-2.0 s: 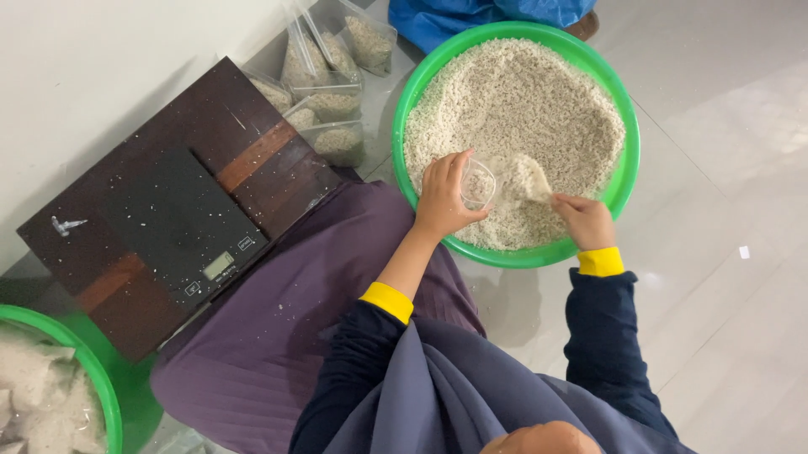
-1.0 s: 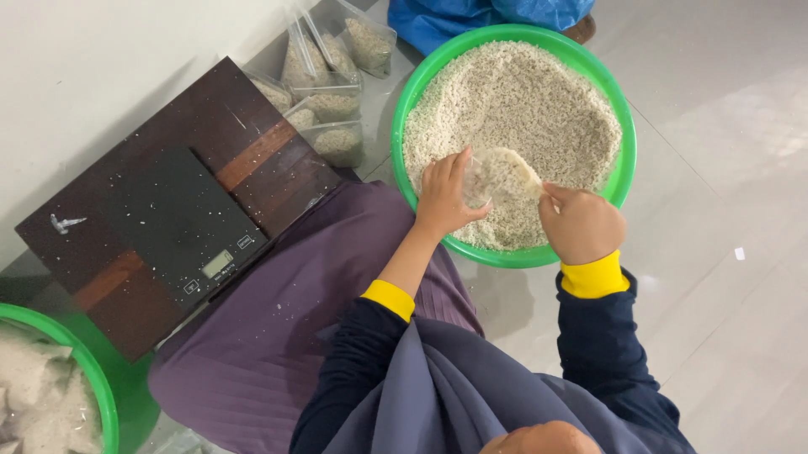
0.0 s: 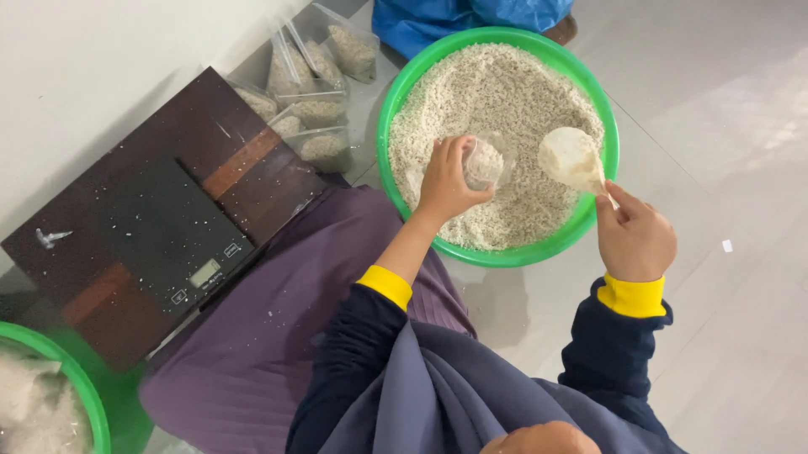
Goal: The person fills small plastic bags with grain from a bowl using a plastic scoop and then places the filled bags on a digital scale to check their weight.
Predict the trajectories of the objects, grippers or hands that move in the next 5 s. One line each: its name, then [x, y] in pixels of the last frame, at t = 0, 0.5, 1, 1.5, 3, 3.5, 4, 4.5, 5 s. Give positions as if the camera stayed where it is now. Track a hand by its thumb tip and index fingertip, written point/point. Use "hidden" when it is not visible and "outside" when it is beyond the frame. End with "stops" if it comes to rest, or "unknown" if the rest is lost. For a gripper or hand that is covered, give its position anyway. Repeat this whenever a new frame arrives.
small clear zip bag of grain: [484, 164] [489, 139] [472, 170] [475, 176] [474, 177] [478, 174] [479, 173] [497, 165] [494, 159]
cream plastic scoop: [591, 179] [578, 189] [521, 204] [517, 207] [519, 172] [582, 167] hidden hidden hidden
left hand: [492, 185]/[476, 142] [499, 162]/[478, 108] [485, 196]/[469, 134] [489, 206]/[462, 136] [483, 203]/[462, 146] [482, 203]/[463, 149] [485, 207]/[463, 149] [466, 185]/[454, 144] [478, 207]/[470, 184]
right hand: [604, 196]/[610, 187] [590, 208]/[596, 196] [531, 218]/[533, 209] [527, 218]/[528, 210] [538, 197]/[533, 173] [593, 188]/[600, 177] [476, 212]/[490, 194] [521, 177]/[511, 170] [499, 174]/[498, 170]

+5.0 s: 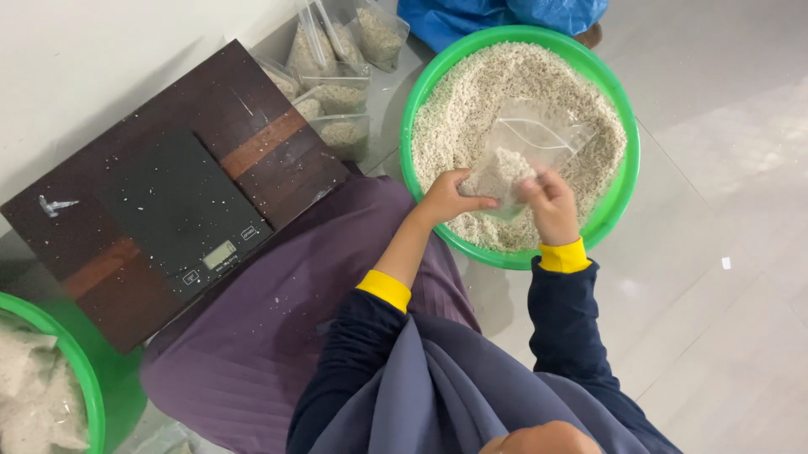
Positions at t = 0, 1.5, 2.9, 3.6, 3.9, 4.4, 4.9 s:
small clear zip bag of grain: [520, 160] [506, 144] [510, 156] stops
left hand: [500, 208]/[492, 184] [492, 202]/[480, 163] [491, 206]/[485, 175] stops
right hand: [525, 177]/[524, 172] [497, 198]/[508, 184] [509, 181]/[516, 169] stops

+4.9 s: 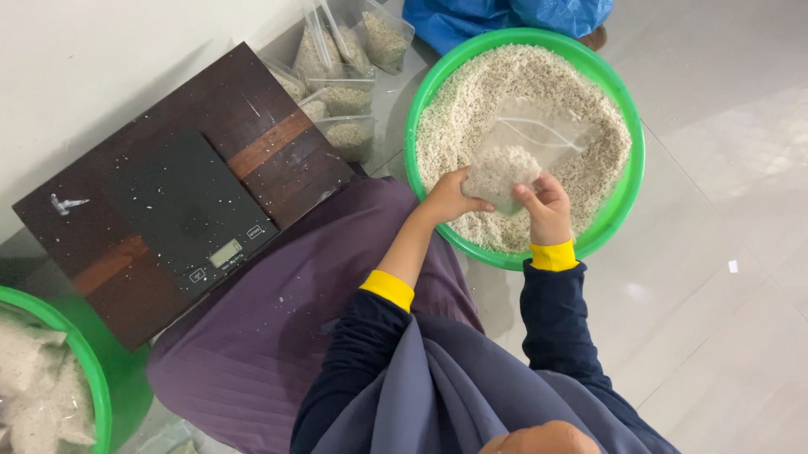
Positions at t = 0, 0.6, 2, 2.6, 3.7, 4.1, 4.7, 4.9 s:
small clear zip bag of grain: [518, 159] [523, 154] [512, 167] [491, 179] [483, 168] stops
cream plastic scoop: hidden [549, 209] [549, 209] [549, 209] [543, 202] [542, 202] [540, 198] [538, 195]
left hand: [496, 210]/[491, 177] [494, 202]/[487, 166] [496, 210]/[491, 167] [497, 207]/[484, 163] [498, 198]/[477, 157] stops
right hand: [514, 185]/[523, 172] [476, 183]/[546, 151] [483, 187]/[521, 159] [455, 205]/[510, 146] [552, 215]/[560, 211] [555, 214]/[561, 215] [549, 210]/[556, 212] [549, 199]/[551, 211]

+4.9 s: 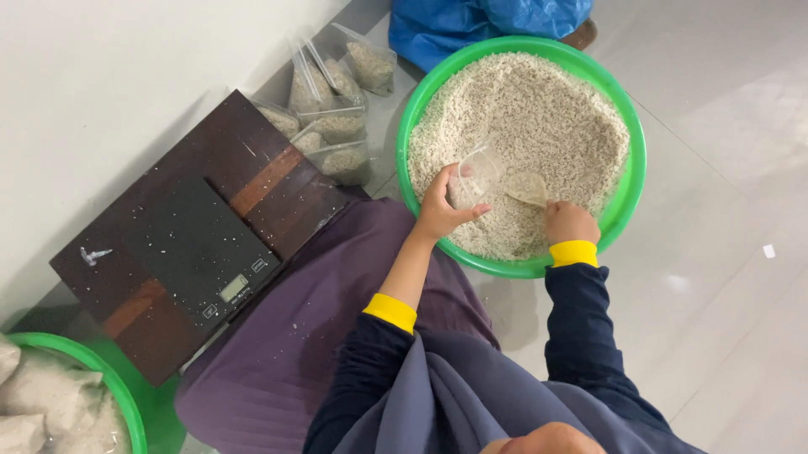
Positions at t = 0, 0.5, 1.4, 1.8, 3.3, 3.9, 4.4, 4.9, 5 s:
small clear zip bag of grain: [475, 178] [472, 178] [474, 179] [475, 182] [489, 191] [493, 194] [500, 190] stops
cream plastic scoop: [540, 199] [556, 159] [524, 160] [536, 181] [574, 152] [519, 181] [591, 163] [544, 190] [545, 191]
left hand: [491, 209]/[467, 169] [489, 207]/[466, 167] [489, 208]/[467, 167] [490, 210]/[466, 168] [499, 222]/[482, 170] stops
right hand: [551, 203]/[556, 213] [562, 175]/[571, 171] [534, 178]/[543, 188] [546, 188]/[555, 209] [597, 135]/[610, 147] [549, 183]/[562, 196] [649, 179]/[655, 188] [556, 189]/[567, 172] [529, 207]/[532, 186]

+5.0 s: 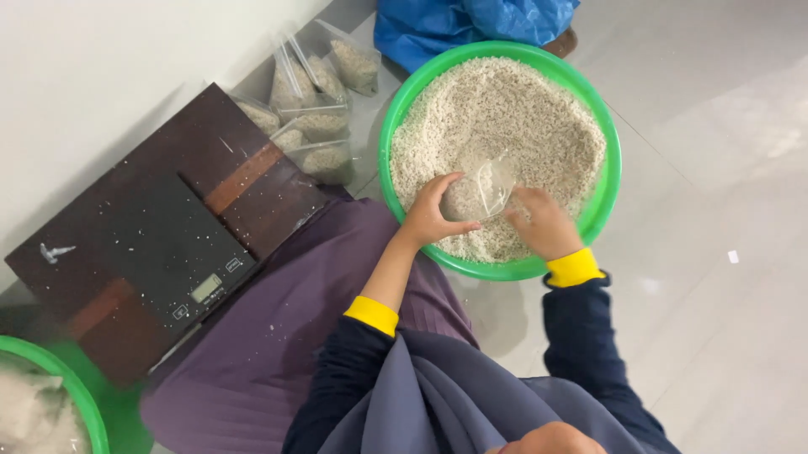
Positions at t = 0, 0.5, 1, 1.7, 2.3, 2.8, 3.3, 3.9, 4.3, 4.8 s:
left hand: [481, 227]/[464, 173] [475, 219]/[458, 169] [469, 219]/[454, 166] [479, 219]/[440, 165] [467, 223]/[446, 175] [476, 242]/[457, 190] [478, 239]/[458, 194] [481, 242]/[461, 198] [481, 238]/[461, 196] [474, 230]/[452, 191]
right hand: [509, 211]/[512, 190] [461, 210]/[494, 171] [455, 207]/[488, 174] [459, 224]/[497, 173] [462, 236]/[492, 165] [497, 201]/[495, 138] [495, 164]/[512, 136] [511, 148]/[510, 145] [562, 136]/[545, 157] [534, 171]/[525, 161]

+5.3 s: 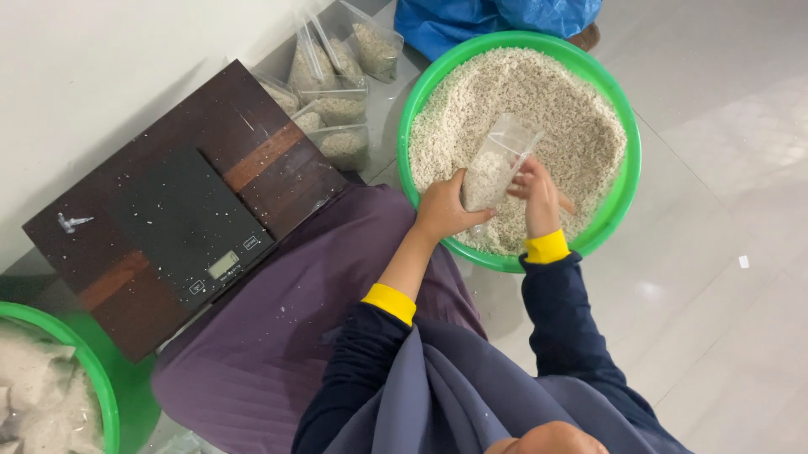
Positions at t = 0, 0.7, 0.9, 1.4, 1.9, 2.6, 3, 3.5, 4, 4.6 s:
small clear zip bag of grain: [496, 165] [513, 180] [509, 179] [399, 177] [174, 187] [159, 190] [169, 199] [172, 214] [168, 199] [155, 207]
left hand: [497, 212]/[471, 173] [494, 228]/[485, 169] [489, 237]/[481, 173] [404, 211]/[369, 178] [219, 229]/[144, 217] [179, 240]/[133, 223] [183, 250]/[138, 238] [179, 264]/[137, 247] [179, 245]/[146, 234] [166, 247]/[137, 238]
right hand: [528, 175]/[516, 156] [491, 193]/[521, 172] [495, 193]/[524, 166] [386, 217]/[397, 158] [194, 218]/[194, 174] [191, 219]/[185, 186] [208, 220]/[199, 195] [212, 228]/[204, 199] [204, 214]/[196, 189] [164, 246]/[161, 192]

